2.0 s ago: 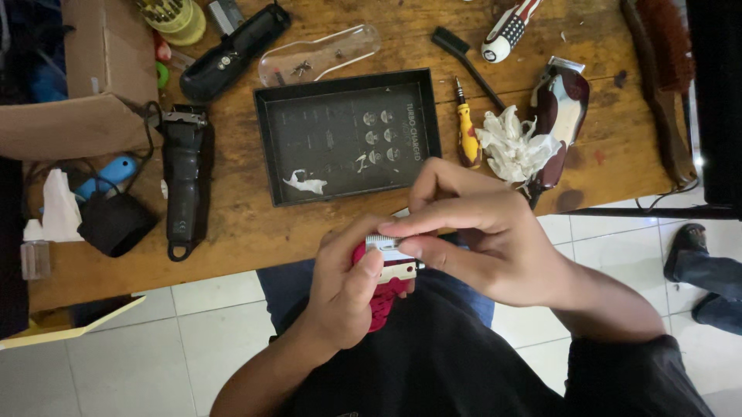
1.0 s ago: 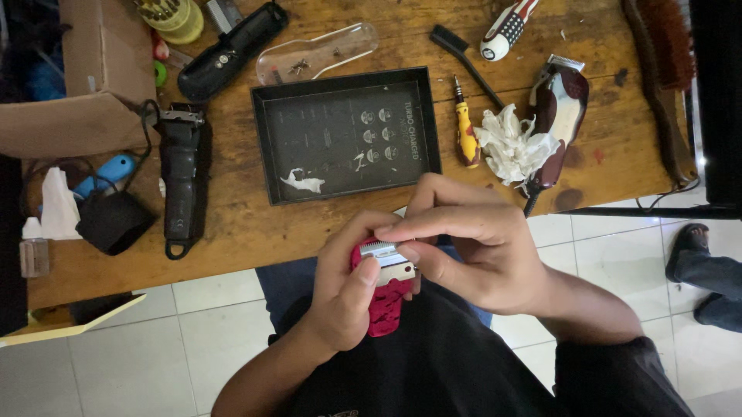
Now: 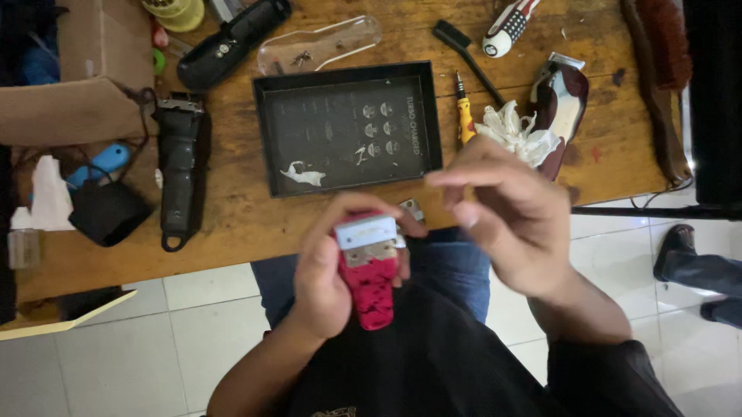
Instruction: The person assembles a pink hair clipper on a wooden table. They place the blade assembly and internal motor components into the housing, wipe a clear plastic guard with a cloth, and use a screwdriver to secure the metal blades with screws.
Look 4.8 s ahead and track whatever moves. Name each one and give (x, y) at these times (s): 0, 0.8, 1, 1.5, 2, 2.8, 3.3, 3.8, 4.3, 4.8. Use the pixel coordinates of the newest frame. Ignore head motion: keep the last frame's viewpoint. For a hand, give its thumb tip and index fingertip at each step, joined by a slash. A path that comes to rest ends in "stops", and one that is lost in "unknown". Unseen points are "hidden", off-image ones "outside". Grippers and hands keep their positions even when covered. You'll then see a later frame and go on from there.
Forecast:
pink hair clipper: (371, 276) (347, 265) (352, 267) (372, 288) (371, 288) (376, 287) (372, 286) stops
small silver cutter blade: (366, 232) (334, 209) (346, 210) (365, 237) (362, 230) hidden hidden hidden hidden hidden
large silver comb blade: (412, 211) (458, 205) (468, 204) (394, 248) (376, 253) (376, 240) (372, 239) (373, 242) (368, 253) (369, 258)
left hand: (320, 239)/(389, 217) (379, 255)/(342, 173) (388, 257)/(354, 176) (412, 284)/(386, 193) (410, 277)/(387, 189) (386, 260)/(395, 212) (376, 255)/(389, 216) (385, 260)/(388, 220) (375, 267)/(386, 228) (382, 274)/(388, 230)
right hand: (453, 217)/(432, 191) (428, 237)/(422, 222) (471, 210)/(471, 186) (418, 257)/(390, 226) (392, 254)/(379, 236) (376, 240)/(365, 218) (371, 238)/(362, 216) (370, 248)/(363, 221) (390, 254)/(366, 230) (392, 256)/(368, 232)

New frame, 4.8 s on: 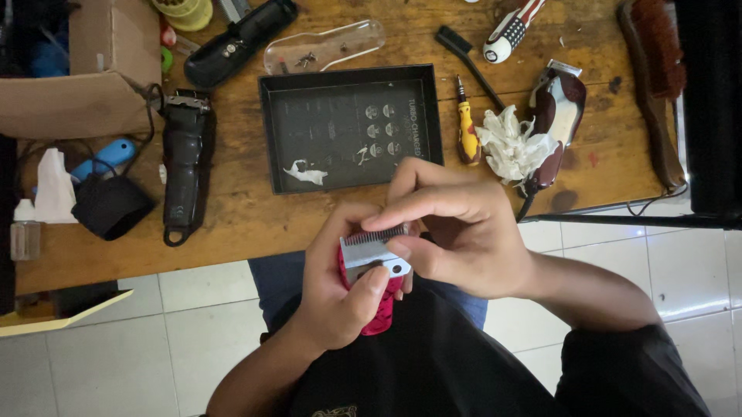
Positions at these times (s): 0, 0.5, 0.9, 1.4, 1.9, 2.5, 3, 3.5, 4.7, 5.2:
pink hair clipper: (374, 285) (374, 283) (335, 275) (283, 254) (265, 243) (246, 239) (241, 232) (248, 228) (261, 231) (263, 237)
large silver comb blade: (374, 254) (375, 255) (321, 243) (252, 224) (237, 210) (223, 202) (220, 199) (229, 193) (250, 196) (251, 201)
small yellow screwdriver: (466, 123) (466, 123) (466, 123) (466, 123) (455, 103) (367, 52) (394, 39) (407, 78) stops
shallow black box tray: (350, 127) (350, 127) (350, 127) (350, 127) (350, 127) (336, 124) (327, 145) stops
left hand: (387, 269)/(392, 228) (387, 270)/(389, 228) (331, 251)/(339, 218) (261, 231)/(273, 200) (241, 219)/(259, 186) (223, 210)/(248, 175) (220, 205)/(244, 175) (231, 200)/(252, 168) (257, 201)/(268, 173) (258, 206)/(267, 174)
right hand: (397, 251)/(375, 226) (395, 251)/(373, 227) (583, 120)/(557, 121) (475, 112)/(477, 96) (458, 134)/(456, 118) (384, 65)/(357, 27) (405, 49)/(380, 21) (357, 32)/(351, 17) (330, 52)/(340, 41) (323, 44)/(314, 33)

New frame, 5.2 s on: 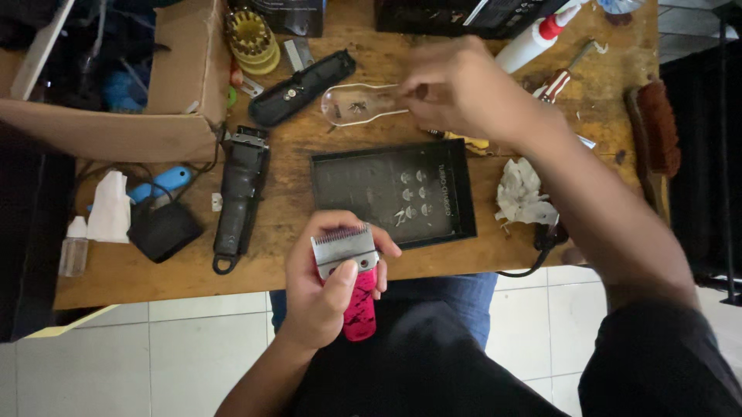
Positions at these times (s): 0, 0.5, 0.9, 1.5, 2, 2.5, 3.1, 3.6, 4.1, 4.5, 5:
pink hair clipper: (355, 287) (374, 282) (386, 289) (397, 300) (409, 298) (422, 293) (429, 293) (427, 297) (428, 299) (424, 295) (419, 287)
large silver comb blade: (345, 251) (371, 245) (385, 252) (392, 244) (401, 246) (415, 240) (428, 241) (428, 242) (431, 239) (427, 233) (425, 229)
American flag screwdriver: (556, 86) (556, 86) (556, 86) (556, 86) (551, 108) (722, 92) (704, 303) (684, 303) (657, 362) (664, 378) (689, 294)
small silver screw: hidden (397, 265) (409, 267) (416, 262) (417, 260) (431, 255) (444, 257) (444, 257) (446, 253) (442, 246) (439, 243)
left hand: (356, 258)/(359, 227) (382, 259)/(380, 225) (401, 266)/(397, 234) (403, 257)/(409, 230) (409, 255)/(415, 228) (425, 251)/(426, 224) (436, 253)/(438, 229) (434, 254)/(438, 226) (438, 244)/(445, 231) (433, 239)/(439, 224) (431, 238)/(435, 216)
right hand: (409, 112)/(403, 102) (416, 280)/(406, 269) (416, 279)/(426, 267) (425, 262)/(424, 252) (579, 116)/(570, 99) (697, 109)/(733, 86) outside outside outside/(650, 323) outside/(652, 340) outside

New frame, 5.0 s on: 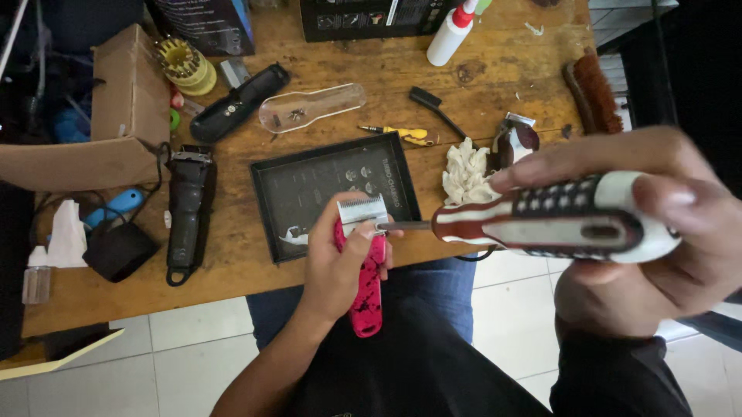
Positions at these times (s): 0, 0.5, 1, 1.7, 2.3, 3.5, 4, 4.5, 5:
pink hair clipper: (364, 271) (369, 271) (373, 271) (367, 269) (370, 270) (368, 269) (365, 269) (379, 278) (373, 281)
large silver comb blade: (363, 215) (372, 219) (378, 223) (370, 218) (374, 221) (373, 221) (368, 218) (379, 237) (366, 247)
American flag screwdriver: (533, 220) (519, 232) (540, 233) (536, 227) (539, 246) (541, 248) (528, 239) (577, 85) (487, 106)
small silver screw: (378, 227) (386, 231) (393, 235) (385, 231) (388, 234) (388, 234) (382, 231) (395, 250) (386, 258)
left hand: (368, 223)/(373, 203) (378, 229)/(381, 207) (384, 233)/(389, 210) (375, 229)/(379, 205) (379, 232)/(383, 206) (379, 235)/(381, 210) (375, 228)/(380, 209) (381, 273)/(370, 208) (366, 288)/(357, 219)
right hand: (581, 266)/(628, 174) (554, 283)/(626, 241) (565, 248)/(678, 165) (573, 269)/(571, 166) (579, 263)/(677, 196) (547, 283)/(645, 219) (535, 286)/(602, 207) (550, 92)/(587, 80) (468, 148)/(473, 117)

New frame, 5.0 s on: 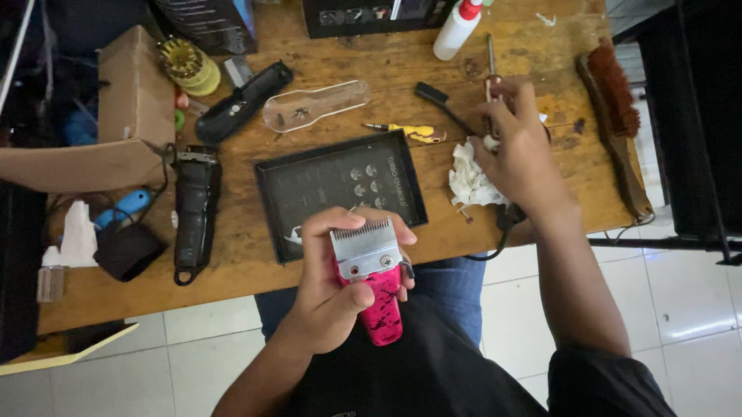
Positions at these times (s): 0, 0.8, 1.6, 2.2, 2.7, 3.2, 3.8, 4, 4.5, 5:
pink hair clipper: (373, 284) (380, 259) (394, 272) (394, 288) (393, 285) (392, 290) (387, 284) stops
large silver comb blade: (366, 249) (371, 220) (392, 258) (391, 277) (391, 271) (394, 279) (388, 271) stops
small silver screw: (386, 261) (393, 220) (413, 263) (413, 281) (414, 278) (406, 283) (399, 275) stops
left hand: (365, 291)/(357, 220) (364, 275)/(343, 198) (350, 264)/(384, 218) (347, 285)/(384, 234) (346, 279)/(389, 238) (362, 269)/(407, 255) (357, 258)/(394, 252) (356, 257)/(395, 253) (358, 256)/(399, 256) (356, 258)/(391, 254)
right hand: (475, 144)/(480, 113) (391, 250)/(369, 201) (392, 295)/(378, 252) (390, 313)/(381, 239) (391, 307)/(384, 252) (384, 311)/(382, 253) (380, 298)/(376, 251) stops

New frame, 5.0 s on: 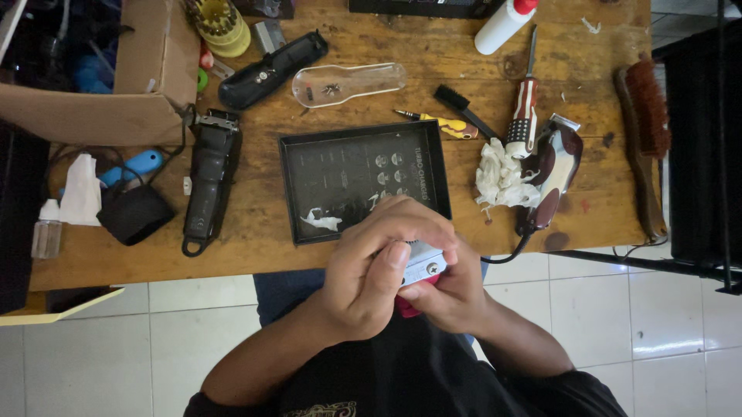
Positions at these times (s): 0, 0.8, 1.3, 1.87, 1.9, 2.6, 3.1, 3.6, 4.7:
pink hair clipper: (417, 278) (364, 252) (306, 265) (287, 269) (287, 269) (299, 270) (341, 270) (376, 288) (331, 275)
large silver comb blade: (422, 263) (351, 233) (288, 211) (275, 216) (275, 216) (288, 215) (344, 222) (411, 252) (324, 222)
clear plastic cover: (349, 85) (349, 85) (349, 85) (329, 84) (328, 84) (347, 88) stops
small silver screw: (432, 268) (368, 247) (309, 220) (295, 225) (295, 225) (307, 225) (363, 234) (421, 267) (341, 236)
small silver screw: hidden hidden hidden hidden hidden (347, 75) (358, 203) (306, 170) (365, 140)
left hand: (405, 249)/(436, 247) (364, 276)/(370, 192) (328, 256)/(299, 181) (305, 260)/(287, 187) (304, 260)/(287, 187) (314, 257)/(298, 187) (359, 263)/(349, 189) (405, 295)/(416, 241) (353, 260)/(344, 210)
right hand: (405, 290)/(404, 242) (379, 249)/(374, 206) (330, 82)/(331, 75) (337, 81)/(342, 77) (336, 81)/(342, 77) (341, 80)/(340, 71) (347, 216)/(349, 208) (393, 140)/(394, 133) (383, 138)/(374, 136)

